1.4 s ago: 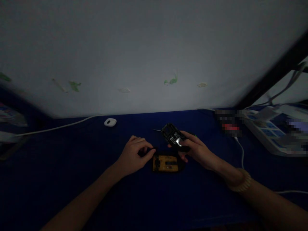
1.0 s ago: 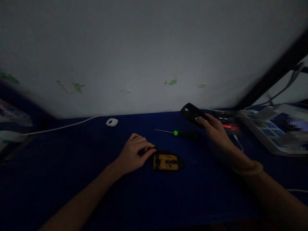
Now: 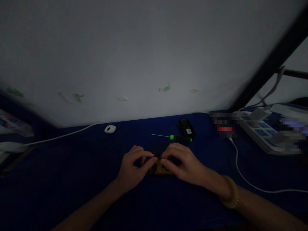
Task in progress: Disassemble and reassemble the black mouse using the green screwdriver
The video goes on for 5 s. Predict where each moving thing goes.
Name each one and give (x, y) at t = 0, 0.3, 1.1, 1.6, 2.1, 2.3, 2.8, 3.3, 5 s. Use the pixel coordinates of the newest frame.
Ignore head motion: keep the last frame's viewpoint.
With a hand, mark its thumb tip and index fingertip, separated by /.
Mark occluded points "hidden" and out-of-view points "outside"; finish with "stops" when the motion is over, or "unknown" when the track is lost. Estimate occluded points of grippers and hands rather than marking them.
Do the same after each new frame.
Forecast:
small black scroll wheel: (158, 158) (159, 158) (159, 162) (158, 160) (156, 162) (155, 166) (156, 168) (156, 168) (157, 165)
left hand: (155, 157)/(154, 158) (159, 162)/(158, 153) (162, 166)/(163, 157) (158, 162)/(158, 160) (153, 163)/(154, 164) (151, 166)/(153, 166) (151, 168)/(153, 173) (151, 169)/(152, 172) (153, 184)/(152, 161)
right hand: (163, 160)/(164, 160) (164, 160)/(164, 162) (162, 164)/(160, 164) (160, 162)/(157, 158) (157, 163)/(157, 161) (156, 167)/(156, 164) (157, 169)/(155, 168) (162, 160)/(158, 156) unknown

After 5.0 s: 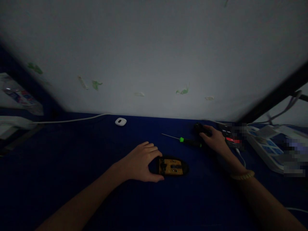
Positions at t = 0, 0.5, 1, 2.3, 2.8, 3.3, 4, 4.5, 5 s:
black mouse top shell: hidden (201, 132) (199, 134) (201, 145) (195, 150) (185, 163) (182, 168) (180, 166) (175, 165)
black mouse base with circuit board: (173, 167) (175, 167) (175, 165) (174, 162) (175, 163) (174, 171) (177, 176) (176, 174) (173, 172)
left hand: (163, 181)/(162, 160) (164, 182)/(163, 159) (166, 181)/(164, 157) (167, 176)/(165, 156) (167, 176)/(165, 156) (170, 182)/(166, 160) (170, 183)/(168, 162) (169, 181)/(167, 160) (169, 180)/(167, 160)

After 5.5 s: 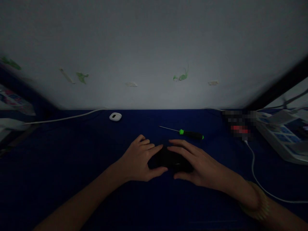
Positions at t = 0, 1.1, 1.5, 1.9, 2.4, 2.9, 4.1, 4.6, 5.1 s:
black mouse top shell: (173, 159) (155, 152) (155, 153) stops
black mouse base with circuit board: (172, 166) (154, 148) (154, 149) stops
green and black screwdriver: (185, 133) (190, 132) (208, 127) (209, 129) (209, 130) (205, 132) stops
left hand: (167, 170)/(164, 149) (150, 158)/(160, 141) (151, 159)/(161, 142) (151, 159)/(162, 143) (151, 159)/(161, 143) (153, 160)/(161, 143) stops
right hand: (176, 176)/(168, 149) (191, 134)/(191, 125) (206, 125)/(212, 113) (209, 124)/(214, 112) (213, 123)/(216, 113) (209, 125)/(212, 115) (207, 125)/(211, 116) (211, 125)/(215, 115) (209, 127)/(214, 116)

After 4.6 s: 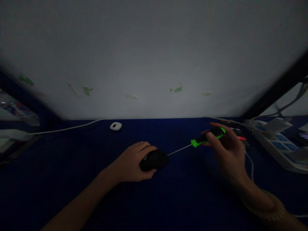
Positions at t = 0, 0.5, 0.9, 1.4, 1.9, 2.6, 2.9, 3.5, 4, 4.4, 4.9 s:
green and black screwdriver: (200, 141) (199, 141) (199, 144) (201, 145) (201, 145) (202, 148) (203, 151) (204, 149) (202, 146) (201, 148) (201, 149)
left hand: (153, 170)/(159, 153) (153, 170)/(159, 152) (155, 172)/(161, 153) (155, 172)/(160, 153) (155, 172)/(160, 153) (158, 171)/(161, 151) (160, 171)/(161, 152) (160, 172)/(161, 153) (160, 173)/(161, 153) (161, 174)/(163, 154) (162, 176)/(163, 155)
right hand: (205, 134)/(209, 124) (204, 136)/(208, 125) (203, 139)/(210, 124) (205, 140)/(212, 124) (205, 140)/(213, 125) (211, 150)/(225, 129) (217, 153)/(229, 138) (218, 149)/(228, 136) (214, 148)/(235, 131) (212, 151)/(230, 135) (212, 151)/(230, 134)

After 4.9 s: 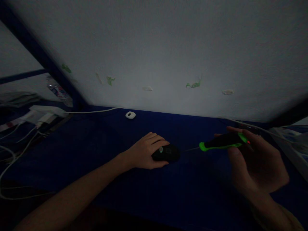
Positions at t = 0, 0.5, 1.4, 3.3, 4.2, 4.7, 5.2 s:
right hand: (224, 148)/(247, 133) (225, 149)/(246, 136) (228, 149)/(247, 135) (233, 147)/(248, 132) (228, 150)/(247, 133) (226, 149)/(249, 135) (229, 148)/(249, 134)

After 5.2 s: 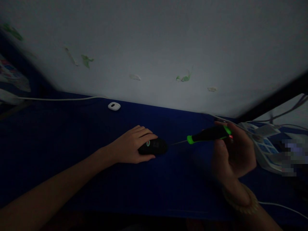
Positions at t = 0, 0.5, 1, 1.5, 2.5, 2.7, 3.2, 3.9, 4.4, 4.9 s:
black mouse base with circuit board: (153, 146) (153, 145) (153, 146) (153, 146) (155, 148) (156, 151) (157, 153) (158, 156) stops
green and black screwdriver: (198, 137) (199, 138) (198, 138) (199, 141) (184, 130) (178, 130) (167, 136) stops
left hand: (155, 156)/(158, 140) (154, 157)/(159, 140) (155, 157)/(158, 140) (154, 156)/(159, 140) (155, 163)/(161, 142) (153, 165)/(163, 146) (158, 153)/(159, 144) (155, 165)/(160, 141) (155, 166)/(158, 143) (154, 165)/(158, 143)
right hand: (213, 140)/(233, 126) (214, 140)/(234, 130) (216, 141)/(234, 128) (220, 145)/(232, 132) (191, 137)/(204, 130) (186, 137)/(196, 132) (175, 142)/(174, 134) (174, 145)/(171, 137) stops

